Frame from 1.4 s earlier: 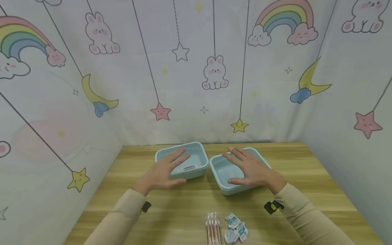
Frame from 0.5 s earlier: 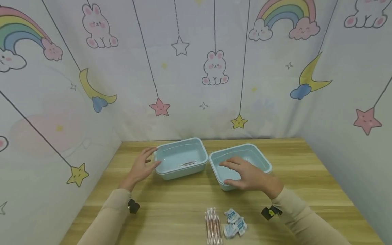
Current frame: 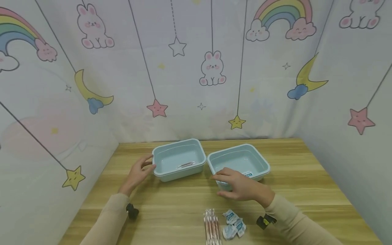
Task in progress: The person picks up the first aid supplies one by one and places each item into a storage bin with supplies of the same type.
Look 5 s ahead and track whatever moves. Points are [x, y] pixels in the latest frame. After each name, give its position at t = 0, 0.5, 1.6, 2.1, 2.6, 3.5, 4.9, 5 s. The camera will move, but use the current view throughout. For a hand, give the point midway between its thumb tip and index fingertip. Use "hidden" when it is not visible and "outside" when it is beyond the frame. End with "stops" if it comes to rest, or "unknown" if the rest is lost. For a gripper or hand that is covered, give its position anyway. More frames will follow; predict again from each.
bunch of wrapped brown cotton swabs: [209, 226] [209, 226] [209, 226] [209, 228] [210, 227] [204, 217] [199, 202] [198, 200]
right hand: [210, 185] [203, 202] [203, 215] [204, 217] [205, 219] [207, 206] [205, 196] [205, 193]

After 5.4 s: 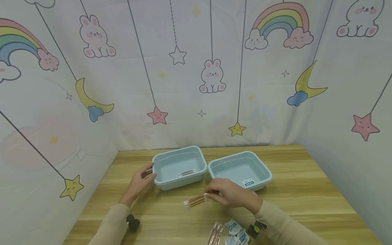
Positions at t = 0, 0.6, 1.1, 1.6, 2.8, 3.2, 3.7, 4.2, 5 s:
bunch of wrapped brown cotton swabs: [196, 201] [194, 191] [194, 183] [194, 175] [195, 164] [194, 163] [193, 161] stops
right hand: [203, 194] [201, 186] [201, 180] [202, 173] [201, 162] [199, 161] [198, 160] stops

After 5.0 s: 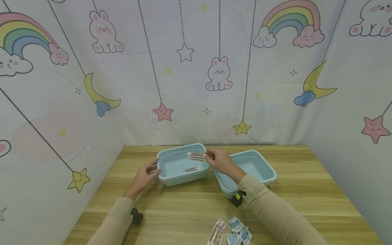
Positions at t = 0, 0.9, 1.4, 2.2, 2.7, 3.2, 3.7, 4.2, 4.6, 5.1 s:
bunch of wrapped brown cotton swabs: [197, 157] [192, 166] stops
right hand: [201, 156] [201, 157] [202, 157] [206, 162] [208, 167] [210, 172] [213, 181] [214, 187] [216, 192] [214, 199]

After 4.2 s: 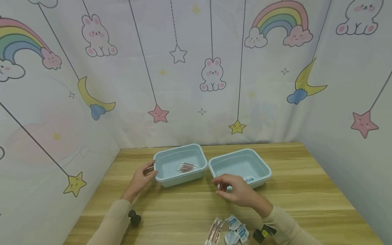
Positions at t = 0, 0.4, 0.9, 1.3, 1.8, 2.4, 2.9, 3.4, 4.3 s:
right hand: [210, 186] [212, 191] [211, 197] [209, 200] [209, 204] [209, 207] [209, 210] [208, 213] [209, 219]

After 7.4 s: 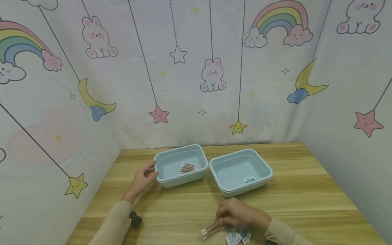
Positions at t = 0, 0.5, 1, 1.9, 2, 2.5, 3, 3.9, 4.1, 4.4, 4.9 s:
bunch of wrapped brown cotton swabs: [213, 229] [209, 222] [207, 217] [205, 213] [205, 212] [204, 205] [201, 195] [199, 191] [199, 188] [198, 184] [196, 175]
right hand: [215, 220] [213, 216] [211, 212] [209, 209] [209, 209] [208, 202] [206, 193] [204, 189] [204, 187] [203, 183] [200, 175]

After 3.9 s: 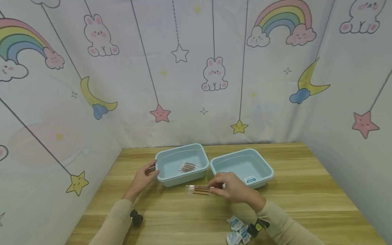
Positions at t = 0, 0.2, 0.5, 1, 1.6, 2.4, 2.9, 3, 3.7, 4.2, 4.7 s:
bunch of wrapped brown cotton swabs: [200, 190] [200, 188] [200, 184] [197, 174] [195, 166] [193, 159] [192, 157] stops
right hand: [205, 188] [205, 186] [204, 182] [202, 174] [198, 166] [197, 160] [195, 158] [195, 158] [192, 156] stops

